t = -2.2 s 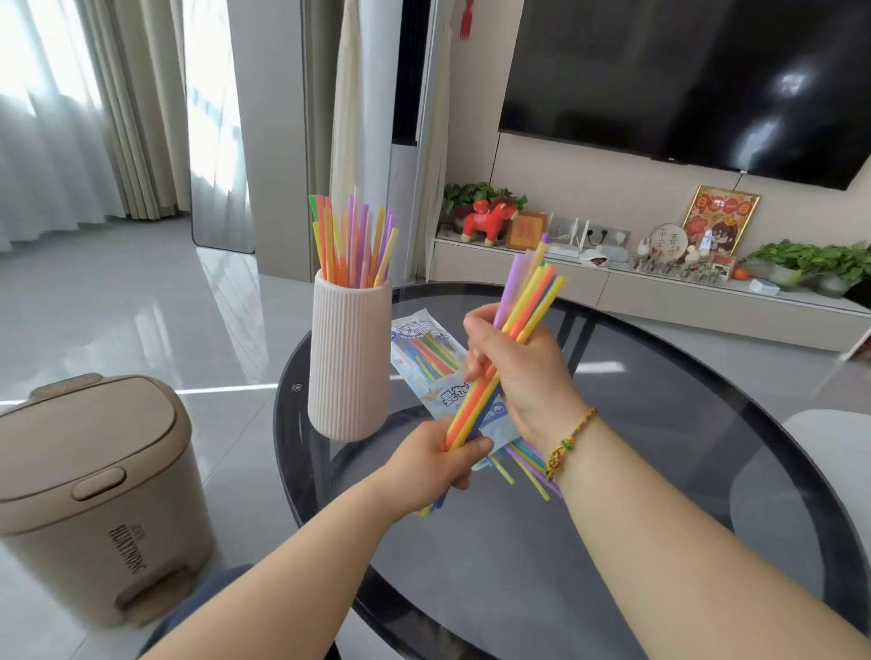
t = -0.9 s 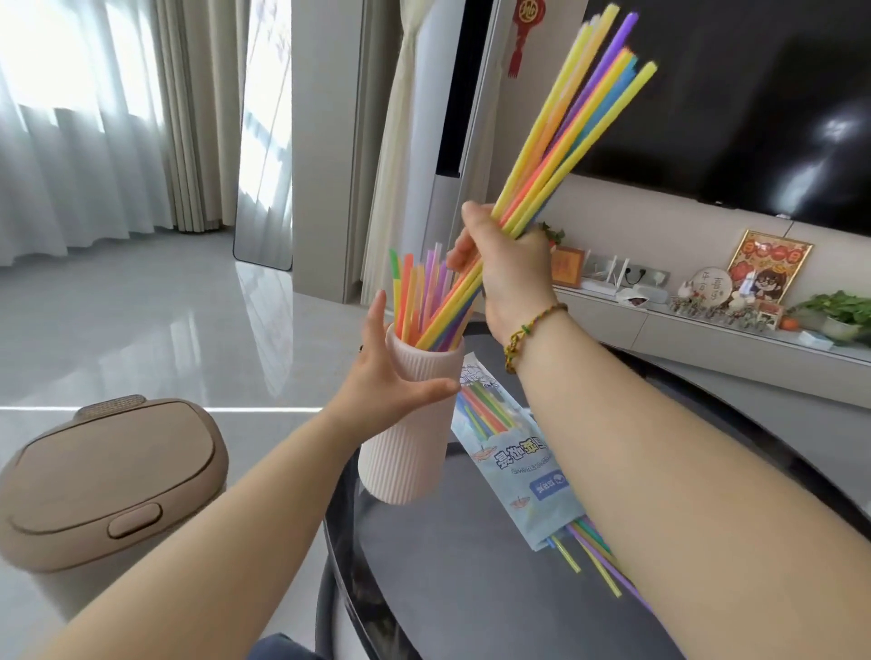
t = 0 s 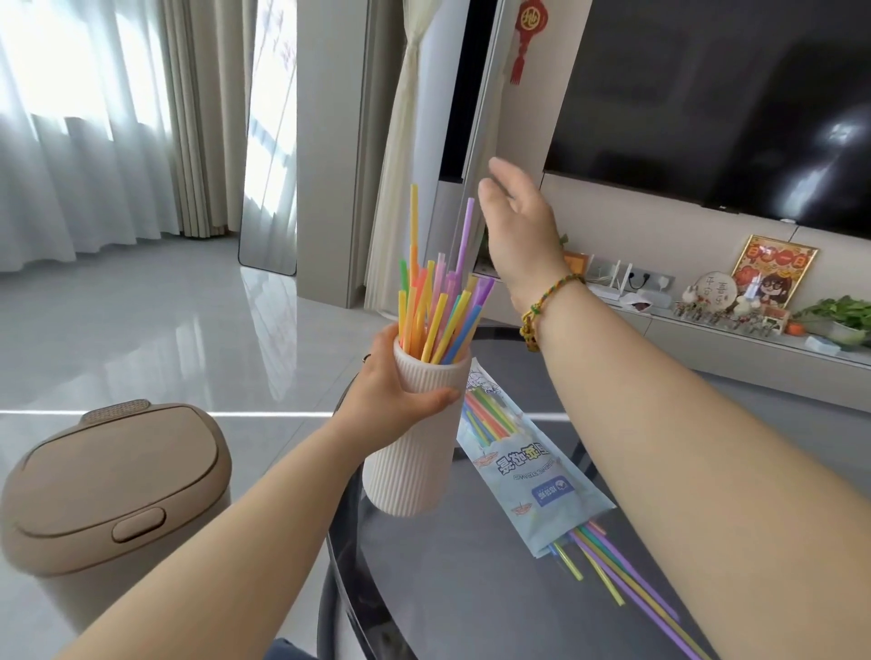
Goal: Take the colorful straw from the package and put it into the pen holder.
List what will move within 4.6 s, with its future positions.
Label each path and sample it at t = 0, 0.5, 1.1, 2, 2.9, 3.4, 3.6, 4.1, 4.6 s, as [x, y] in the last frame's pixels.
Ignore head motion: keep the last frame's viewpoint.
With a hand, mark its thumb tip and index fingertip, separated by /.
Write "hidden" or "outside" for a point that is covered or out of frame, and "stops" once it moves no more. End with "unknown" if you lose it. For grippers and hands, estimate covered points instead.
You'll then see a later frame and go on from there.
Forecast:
bunch of colorful straws: [577, 540] [577, 540] [577, 540] [583, 541] [599, 566] [591, 554] [588, 554] [587, 559] [626, 565]
left hand: [457, 386]/[415, 316] [463, 378]/[430, 310] [456, 379]/[433, 322] [529, 547]/[535, 501] [527, 548]/[535, 508] stops
right hand: [484, 182]/[494, 156] [449, 214]/[438, 213] [502, 239]/[506, 212] [562, 567]/[592, 527] [629, 597]/[626, 584] [574, 565]/[595, 539] [553, 567]/[588, 540] [571, 580]/[593, 546] [640, 603]/[638, 575]

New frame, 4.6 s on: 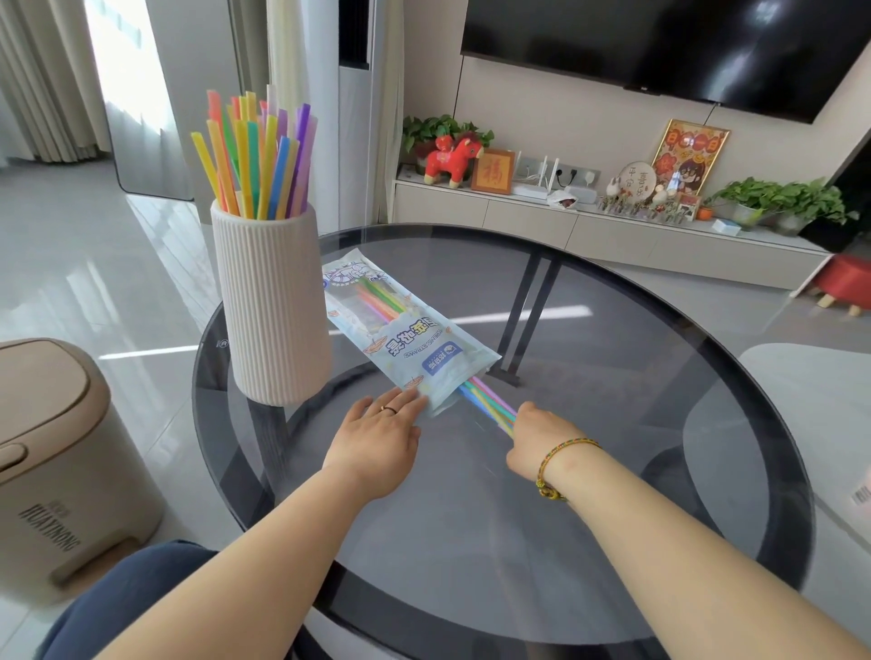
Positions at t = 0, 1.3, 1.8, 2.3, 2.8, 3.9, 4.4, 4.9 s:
bunch of colorful straws: [504, 415] [613, 282] [523, 291] [509, 227] [467, 283] [436, 347] [439, 231] [412, 66]
left hand: [414, 417]/[425, 383] [421, 338]/[449, 309] [505, 341]/[494, 357] [521, 299]/[498, 328] [480, 360]/[474, 369] [467, 381]/[464, 379] [420, 348]/[410, 359] [176, 171]/[179, 142]
right hand: [519, 446]/[521, 425] [597, 258]/[589, 274] [497, 314]/[497, 310] [474, 124]/[503, 84] [423, 231]/[436, 243] [394, 298]/[399, 291] [366, 246]/[376, 267] [362, 27]/[358, 79]

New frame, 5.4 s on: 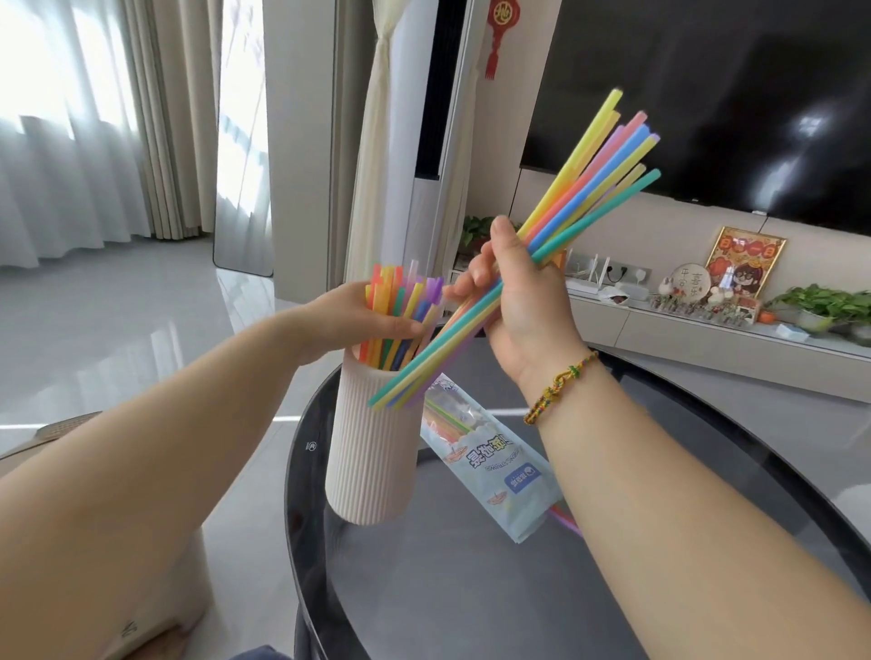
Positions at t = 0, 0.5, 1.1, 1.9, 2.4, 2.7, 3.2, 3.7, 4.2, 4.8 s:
bunch of colorful straws: [524, 259] [510, 242] [388, 332] hidden hidden hidden hidden hidden hidden hidden
small bunch of colorful straws: hidden hidden hidden [497, 464] [497, 464] [497, 464] [503, 476] [502, 484] [513, 446] [517, 475]
light blue straw package: [486, 452] [486, 452] [486, 452] [486, 452] [486, 452] [486, 452] [502, 447] [508, 450] [528, 396] [515, 403]
left hand: [427, 330]/[423, 318] [407, 301]/[396, 311] [400, 374]/[387, 315] [395, 432]/[340, 372] [506, 536]/[489, 490] [506, 529]/[495, 488] [492, 500]/[469, 465] [505, 472]/[502, 466] [525, 438]/[520, 427] [511, 446]/[505, 439]
right hand: [490, 217]/[488, 268] [476, 212]/[470, 251] [421, 232]/[448, 195] [555, 424]/[552, 402] [593, 507]/[593, 488] [573, 475]/[571, 489] [567, 483]/[566, 491] [573, 489]/[570, 495] [582, 543]/[550, 539] [577, 571]/[569, 560]

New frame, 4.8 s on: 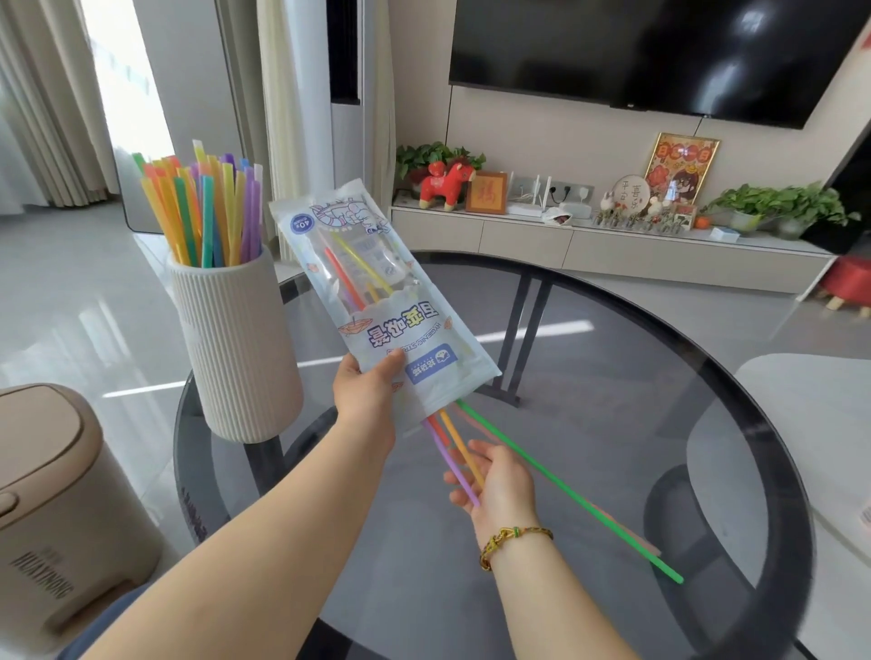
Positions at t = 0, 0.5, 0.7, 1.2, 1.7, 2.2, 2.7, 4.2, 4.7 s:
small bunch of colorful straws: [419, 381] [410, 386] [414, 386] [438, 394] [480, 416] [470, 429] [500, 430] [603, 421] [636, 430]
light blue straw package: [385, 299] [371, 324] [375, 316] [396, 283] [378, 334] [376, 359] [375, 367] stops
green straw: [565, 490] [565, 490] [565, 490] [565, 490] [637, 513] [610, 520] hidden [820, 401] outside
left hand: [399, 350]/[390, 341] [387, 358]/[374, 350] [395, 358]/[383, 348] [415, 346]/[411, 335] [380, 350]/[384, 344] [379, 376]/[379, 369] [377, 381]/[377, 376] [428, 438]/[425, 401] [406, 389]/[422, 375]
right hand: [474, 458]/[463, 448] [465, 438]/[471, 446] [428, 460]/[482, 404] [440, 418]/[449, 433] [485, 423]/[495, 432] [467, 472]/[487, 396] [518, 424]/[499, 418] [663, 408]/[642, 421] [711, 406]/[676, 415]

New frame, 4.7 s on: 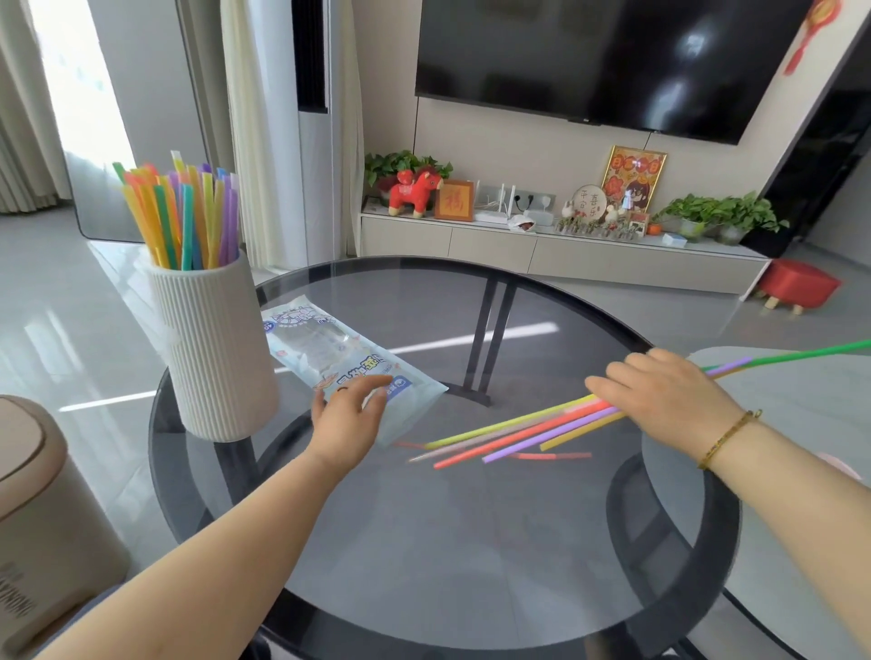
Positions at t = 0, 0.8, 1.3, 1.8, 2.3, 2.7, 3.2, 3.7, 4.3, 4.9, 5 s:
small bunch of colorful straws: [585, 411] [341, 479] [367, 465] [391, 467] [372, 473] [365, 444] [348, 366] [378, 354] [397, 333] [386, 364] [387, 338]
green straw: [776, 359] [519, 497] [438, 493] [419, 496] [411, 493] [364, 441] [358, 366] [387, 358] [395, 346] [388, 362] [388, 339]
translucent pink straw: [494, 453] [494, 453] [494, 453] [494, 453] [494, 453] [477, 467] [462, 450] [389, 377] [391, 311] hidden hidden
left hand: [379, 382]/[394, 370] [362, 463]/[358, 463] [397, 474]/[377, 471] [421, 490]/[407, 451] [398, 498]/[385, 492] [379, 440]/[367, 437] [398, 362]/[373, 377] [427, 366]/[398, 386] [438, 368]/[428, 378] [429, 393]/[414, 398] [427, 374]/[415, 380]
right hand: [644, 385]/[619, 396] [421, 482]/[418, 420] [532, 481]/[521, 478] [467, 483]/[459, 484] [527, 464]/[520, 443] [533, 454]/[518, 455] [509, 414]/[499, 424] [458, 318]/[447, 310] [366, 277]/[369, 264] [358, 282]/[362, 288] [357, 261]/[361, 268]

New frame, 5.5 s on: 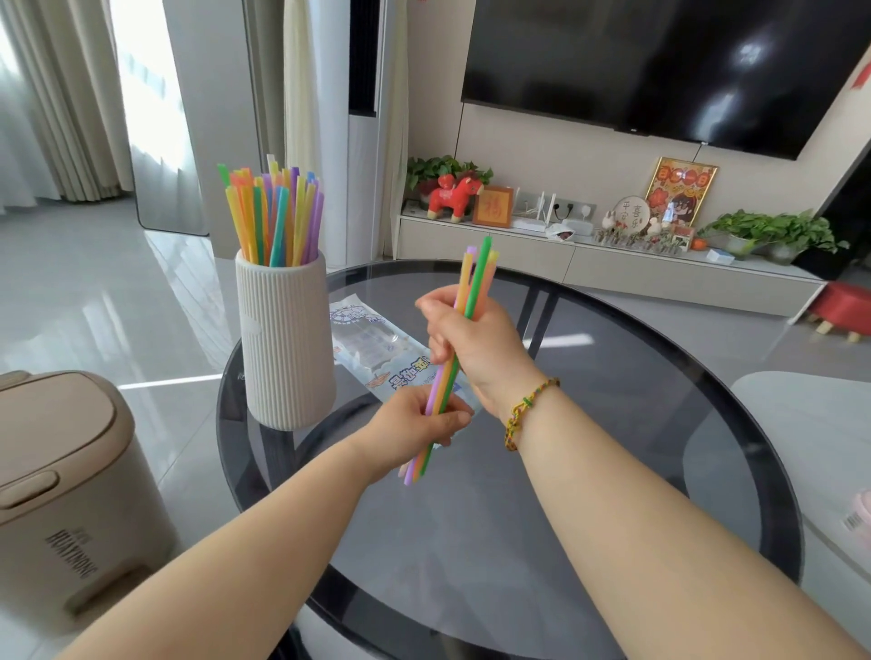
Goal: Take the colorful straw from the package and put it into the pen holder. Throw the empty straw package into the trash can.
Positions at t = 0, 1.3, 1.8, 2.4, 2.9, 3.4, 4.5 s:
small bunch of colorful straws: [449, 365] [400, 98] [348, 146] [272, 210] [264, 232] [273, 228] hidden
green straw: [453, 365] [430, 86] [372, 136] [299, 224] hidden hidden hidden
left hand: [469, 415]/[468, 420] [322, 303]/[216, 209] [319, 290]/[248, 214] [315, 294]/[262, 227] [316, 294]/[269, 228] [319, 334]/[261, 263] [411, 419]/[402, 388]
right hand: [418, 304]/[421, 312] [347, 83]/[322, 108] [267, 187]/[263, 190] [254, 150]/[250, 154] [230, 173]/[227, 138] [268, 179]/[275, 126] [460, 393]/[448, 398]

